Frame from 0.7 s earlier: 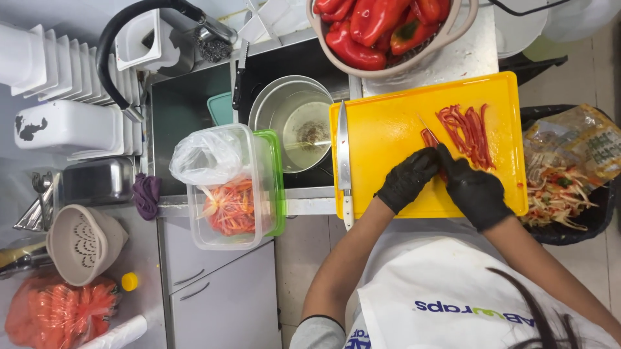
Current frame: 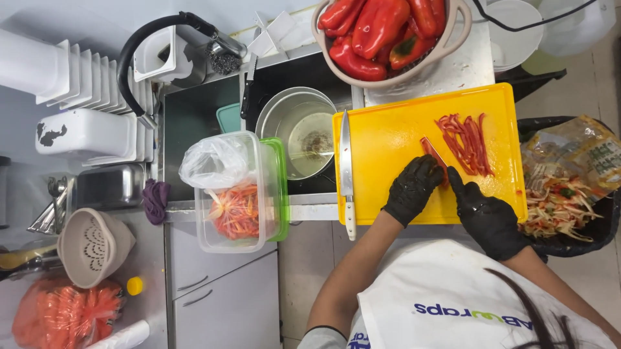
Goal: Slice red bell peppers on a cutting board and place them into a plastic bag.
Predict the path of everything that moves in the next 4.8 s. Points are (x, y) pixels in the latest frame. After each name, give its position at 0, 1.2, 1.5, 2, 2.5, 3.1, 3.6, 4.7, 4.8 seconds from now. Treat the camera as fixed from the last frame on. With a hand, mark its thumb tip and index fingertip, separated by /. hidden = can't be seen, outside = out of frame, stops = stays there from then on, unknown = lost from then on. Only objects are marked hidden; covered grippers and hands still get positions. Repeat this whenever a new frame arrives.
small paring knife: (445, 165) (443, 165) (429, 145) (453, 180) (464, 171) (438, 162) (439, 163) (453, 178) (455, 157)
right hand: (469, 200)/(456, 168) (464, 201)/(451, 170) (449, 181)/(437, 153) (468, 212)/(457, 184) (489, 206)/(473, 180) (468, 194)/(452, 165) (459, 196)/(445, 167) (479, 212)/(464, 182) (473, 193)/(462, 164)

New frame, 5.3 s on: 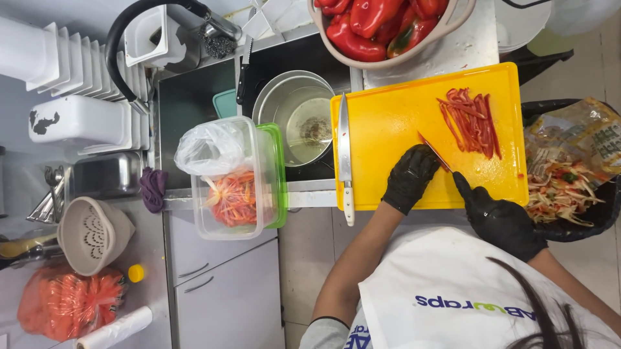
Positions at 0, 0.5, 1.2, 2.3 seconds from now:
right hand: (473, 211)/(460, 175) (473, 207)/(459, 171) (484, 197)/(461, 165) (479, 206)/(464, 176)

